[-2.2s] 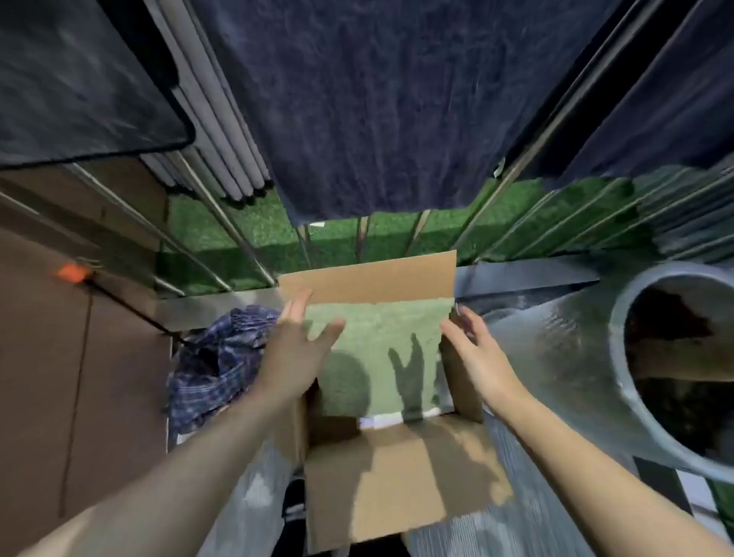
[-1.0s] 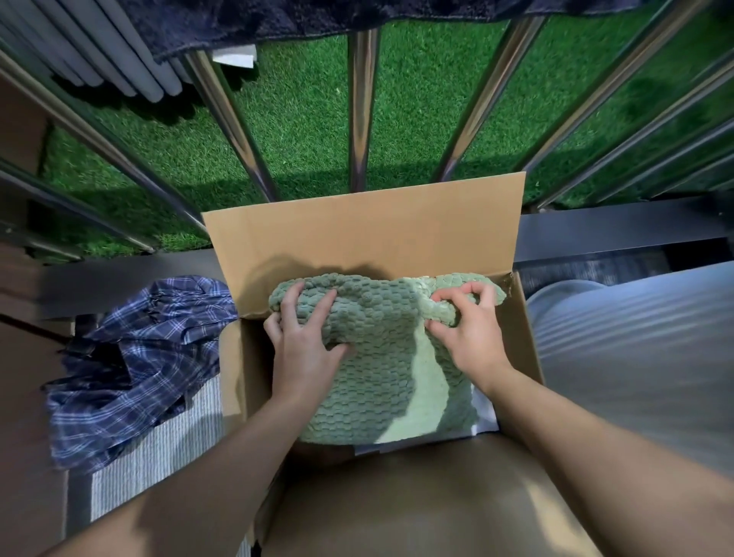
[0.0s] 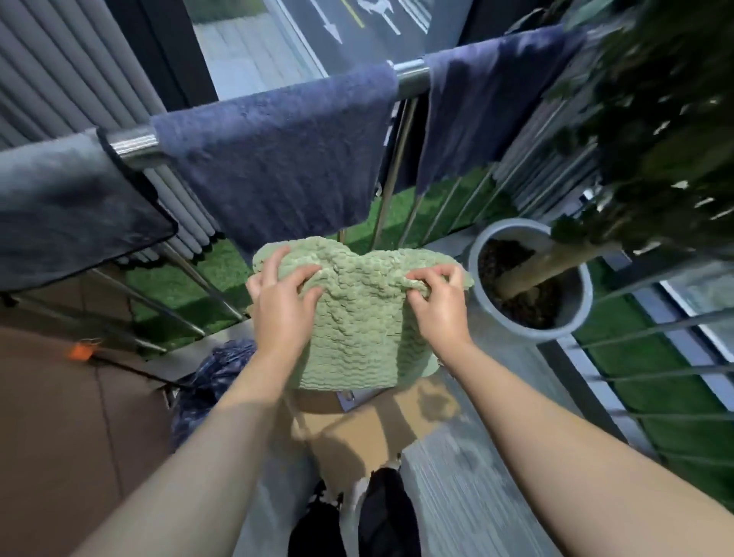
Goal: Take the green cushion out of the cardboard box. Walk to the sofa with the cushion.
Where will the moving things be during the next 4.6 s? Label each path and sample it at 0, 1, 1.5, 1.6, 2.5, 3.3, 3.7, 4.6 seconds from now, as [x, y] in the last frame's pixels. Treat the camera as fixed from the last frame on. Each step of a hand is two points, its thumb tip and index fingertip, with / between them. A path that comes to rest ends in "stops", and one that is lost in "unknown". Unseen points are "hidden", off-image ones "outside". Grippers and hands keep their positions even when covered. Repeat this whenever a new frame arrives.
green knitted cushion: [360, 316] outside hidden hidden hidden hidden hidden hidden

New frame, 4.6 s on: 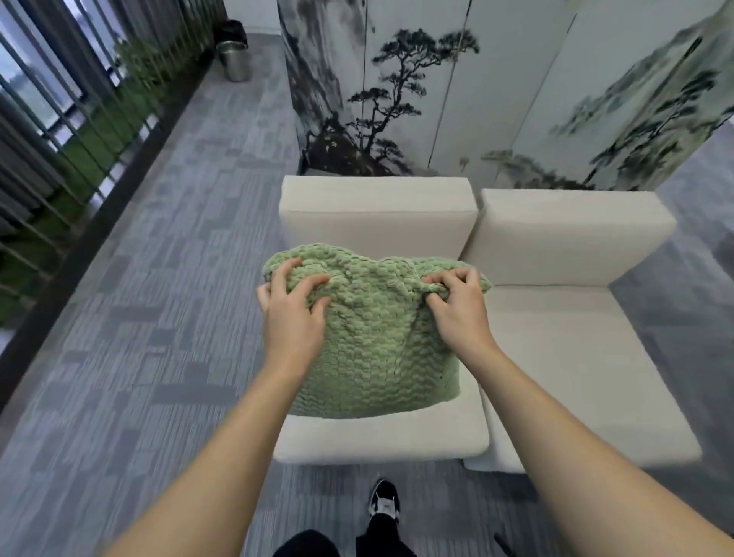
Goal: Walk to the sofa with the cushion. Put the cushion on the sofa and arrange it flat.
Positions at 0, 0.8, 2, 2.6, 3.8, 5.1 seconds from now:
green knitted cushion: [374, 333] [379, 285] [380, 289] [381, 280] [381, 277] [377, 267]
left hand: [328, 294]/[329, 279] [355, 243]/[355, 237] [352, 258]/[327, 248] [371, 268]/[354, 242] [348, 222]/[339, 226] [373, 292]/[364, 266]
right hand: [432, 294]/[421, 286] [409, 245]/[404, 242] [406, 260]/[417, 253] [392, 261]/[405, 241] [413, 229]/[421, 227] [370, 290]/[375, 267]

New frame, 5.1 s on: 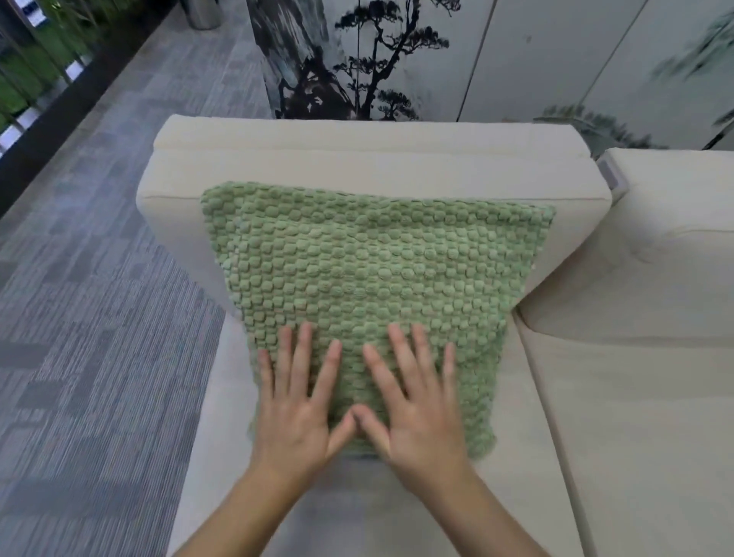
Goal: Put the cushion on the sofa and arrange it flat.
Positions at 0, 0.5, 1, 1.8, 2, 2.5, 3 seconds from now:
left hand: [361, 401]/[338, 338] [304, 407]/[275, 361] [327, 440]/[327, 433] [275, 240]/[272, 245] [378, 295]/[358, 231] [294, 243]/[252, 183] [169, 108]/[142, 55]
right hand: [352, 401]/[367, 341] [470, 389]/[484, 358] [408, 445]/[420, 459] [519, 246]/[509, 244] [372, 274]/[381, 216] [496, 236]/[520, 194] [588, 163]/[582, 136]

